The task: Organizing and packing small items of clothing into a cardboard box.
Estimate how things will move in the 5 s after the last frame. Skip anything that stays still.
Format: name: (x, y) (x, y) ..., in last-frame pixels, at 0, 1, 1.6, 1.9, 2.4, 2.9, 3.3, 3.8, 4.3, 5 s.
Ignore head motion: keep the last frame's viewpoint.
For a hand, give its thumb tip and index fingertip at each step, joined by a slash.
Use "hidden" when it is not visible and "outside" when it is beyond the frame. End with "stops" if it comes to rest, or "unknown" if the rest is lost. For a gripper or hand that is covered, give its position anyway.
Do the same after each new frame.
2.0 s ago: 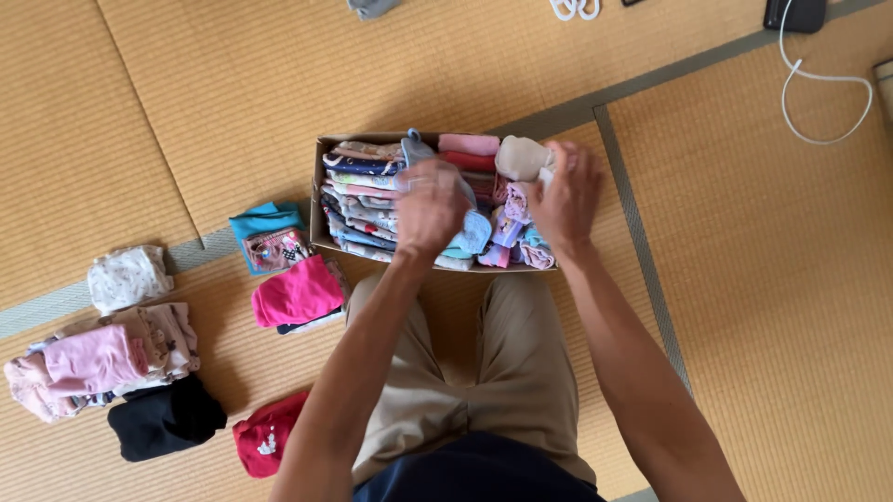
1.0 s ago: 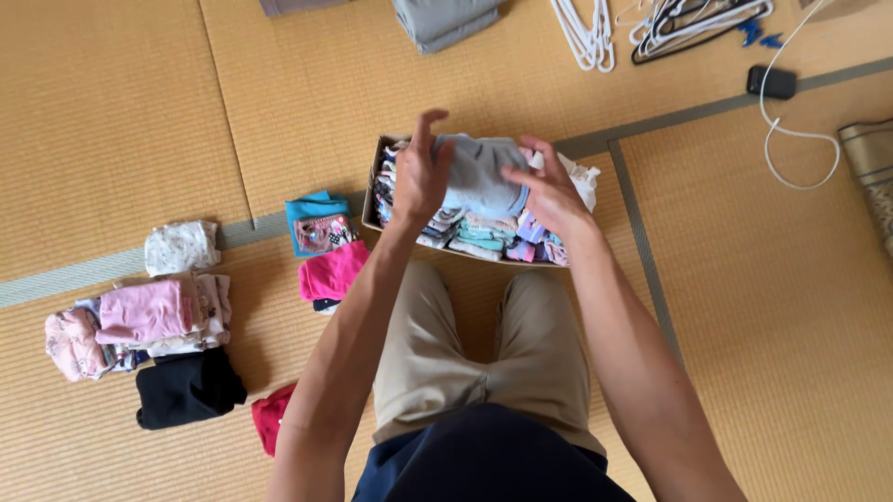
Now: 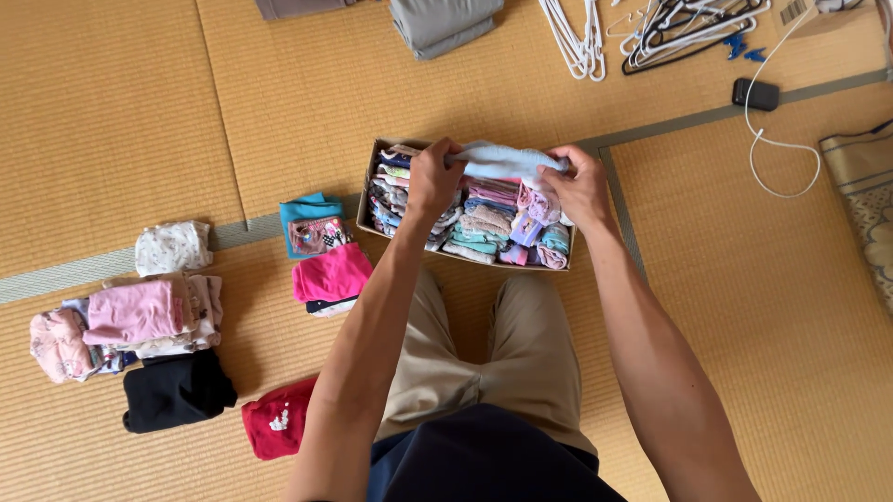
light blue cloth: (505, 160) (499, 174) (505, 177) (506, 175) (498, 167) (509, 192) stops
small pink patterned garment: (317, 236) (317, 236) (317, 236) (317, 236) (317, 236) (317, 236) (330, 232) (331, 231) (404, 221) (457, 202)
left hand: (460, 160)/(462, 158) (492, 176)/(487, 144) (497, 158)/(494, 129) (494, 168)/(493, 134) (478, 194)/(484, 171) (374, 211)/(375, 211) (311, 239)/(300, 234) (314, 227)/(305, 235) (383, 198)/(400, 214) (427, 229)/(431, 225)
right hand: (538, 168)/(543, 159) (511, 185)/(506, 163) (503, 183)/(509, 167) (503, 190)/(522, 156) (493, 208)/(497, 167) (404, 228)/(396, 202) (348, 267)/(341, 251) (346, 280)/(336, 251) (417, 228)/(414, 216) (475, 211)/(471, 203)

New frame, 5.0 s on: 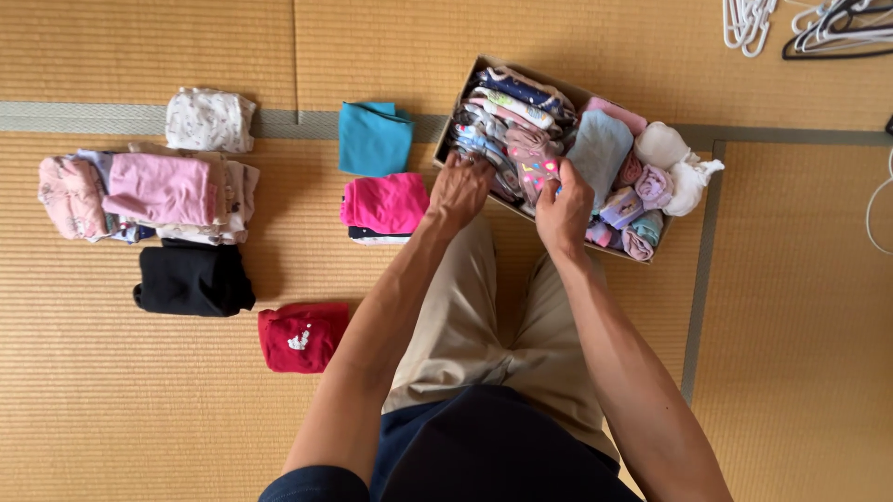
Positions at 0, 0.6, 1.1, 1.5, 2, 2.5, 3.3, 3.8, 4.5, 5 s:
small pink patterned garment: (534, 163) (488, 181) (494, 176) (473, 206) (465, 203) (469, 193) (476, 175) (486, 177) (490, 188) (477, 180)
left hand: (485, 183)/(489, 179) (474, 166)/(472, 169) (478, 169)/(476, 169) (478, 163)/(472, 167) (472, 165)/(468, 164) (487, 172)/(485, 172) (487, 180)/(467, 163) (487, 181)/(474, 159) (471, 171)/(470, 174) (469, 165)/(468, 168)
right hand: (554, 180)/(552, 169) (500, 213)/(494, 197) (501, 194)/(509, 180) (487, 203)/(488, 193) (476, 207)/(481, 195) (481, 191)/(483, 203) (476, 182)/(475, 187) (487, 192)/(481, 170) (485, 188)/(490, 172) (474, 210)/(492, 193)

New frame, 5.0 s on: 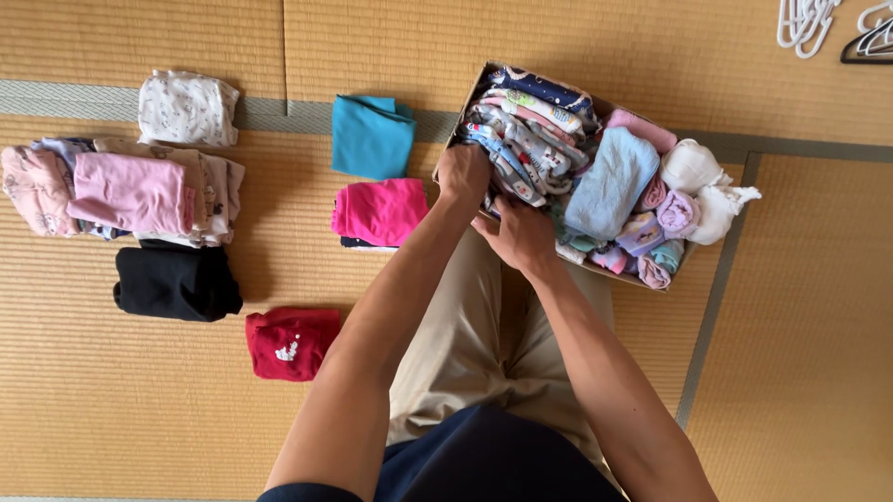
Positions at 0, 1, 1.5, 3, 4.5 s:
small pink patterned garment: (480, 183) (451, 159) stops
stack of folded clothes with hot pink top: (380, 213) (380, 213) (380, 213) (355, 225) (645, 145)
left hand: (473, 166)/(472, 168) (565, 158)/(575, 109) (549, 168)/(557, 120) (314, 223)/(315, 244) (660, 147)/(611, 85)
right hand: (475, 219)/(496, 202) (564, 188)/(603, 147) (545, 191)/(588, 150) (333, 218)/(356, 207) (670, 140)/(651, 126)

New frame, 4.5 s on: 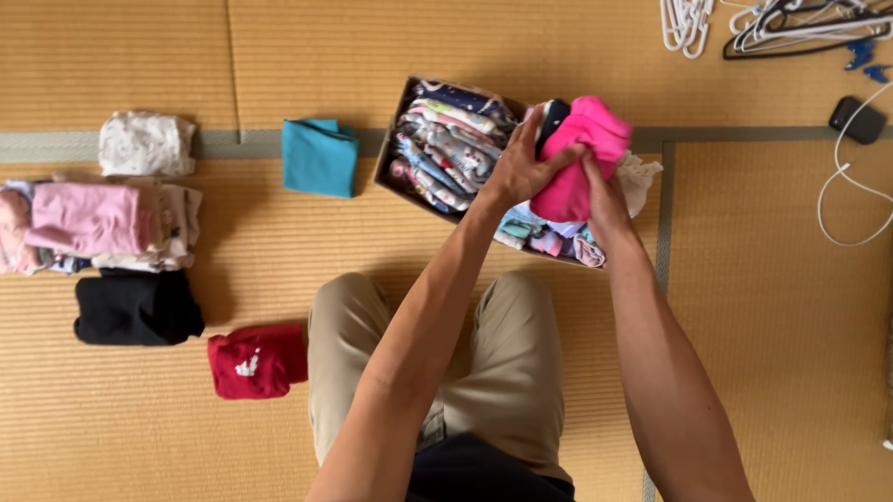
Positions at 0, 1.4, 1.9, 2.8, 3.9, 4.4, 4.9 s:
stack of folded clothes with hot pink top: (575, 156) (587, 172) (568, 158) (568, 158) (568, 158) (550, 142) (575, 127)
white patterned folded garment: (147, 144) (147, 144) (147, 144) (121, 149) (511, 125) (477, 116) (471, 103)
left hand: (582, 156)/(537, 105) (481, 180)/(472, 163) (347, 187)/(346, 182) (132, 161)/(153, 159) (490, 150)/(487, 125) (470, 147)/(442, 116) (386, 172)/(366, 158)
right hand: (591, 149)/(577, 138) (554, 173)/(612, 147) (381, 203)/(402, 162) (194, 215)/(195, 182) (515, 151)/(555, 125) (514, 168)/(569, 133) (416, 189)/(437, 153)

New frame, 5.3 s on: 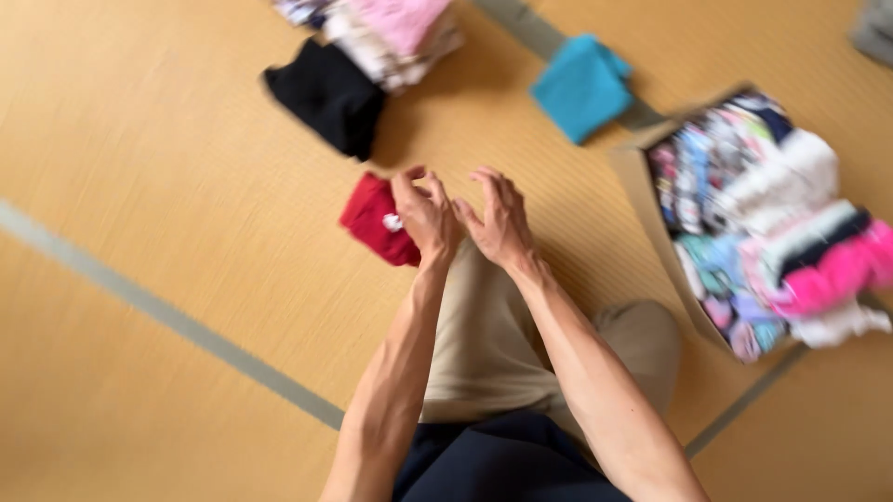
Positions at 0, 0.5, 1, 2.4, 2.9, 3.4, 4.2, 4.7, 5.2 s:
dark red garment with white print: (381, 219) (383, 221) (408, 200) (829, 204) (770, 191) stops
plain red folded garment: hidden (382, 202) (382, 202) (382, 202) (382, 202) (382, 202) (374, 206) (365, 207) (578, 128)
left hand: (432, 174)/(420, 171) (336, 232)/(338, 234) (379, 194)/(370, 194) (847, 213)/(852, 171) (711, 185)/(711, 149) (532, 158)/(520, 128) (352, 222)/(334, 240) (357, 211)/(347, 211) (570, 152)/(575, 135)
right hand: (459, 203)/(475, 172) (367, 243)/(389, 198) (392, 203)/(417, 191) (822, 239)/(890, 227) (714, 211)/(776, 189) (535, 180)/(558, 148) (365, 260)/(362, 223) (369, 244)/(377, 210) (603, 148)/(632, 132)

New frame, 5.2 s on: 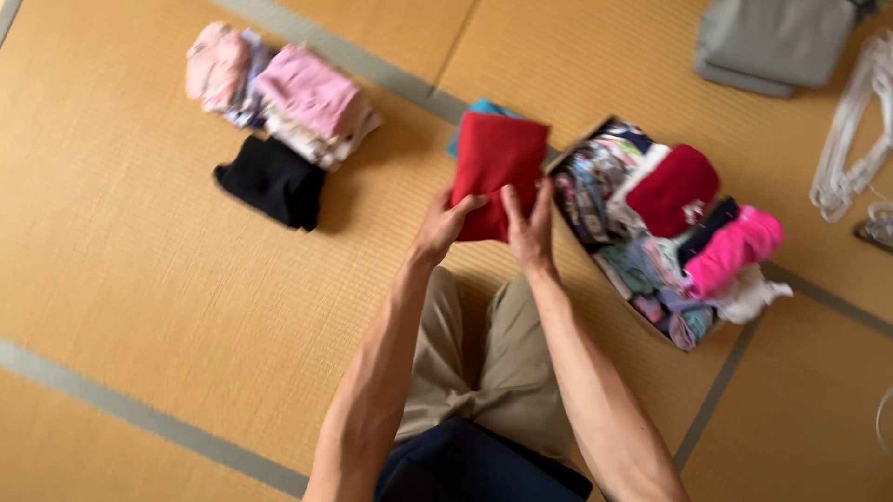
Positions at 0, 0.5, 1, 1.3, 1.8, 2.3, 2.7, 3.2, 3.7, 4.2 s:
plain red folded garment: (497, 174) (690, 164) (618, 164) (629, 153) (612, 160) stops
cardboard box of clothes: (652, 233) (652, 233) (652, 233) (652, 233) (652, 233) (652, 233) (652, 233) (615, 236) (609, 247) (616, 249)
left hand: (481, 197)/(485, 182) (653, 175)/(645, 135) (587, 169)/(575, 150) (589, 169)/(582, 138) (575, 174)/(565, 146) (523, 197)/(516, 173) (555, 173)/(545, 166) (550, 117)/(551, 145) (558, 138)/(569, 150) (566, 142)/(576, 154)
right hand: (508, 188)/(532, 169) (690, 186)/(735, 182) (614, 195)/(645, 169) (594, 199)/(621, 168) (585, 206)/(610, 178) (560, 228)/(585, 205) (652, 278)/(670, 277) (741, 329)/(720, 320) (722, 311)/(686, 307) (721, 305)/(686, 299)

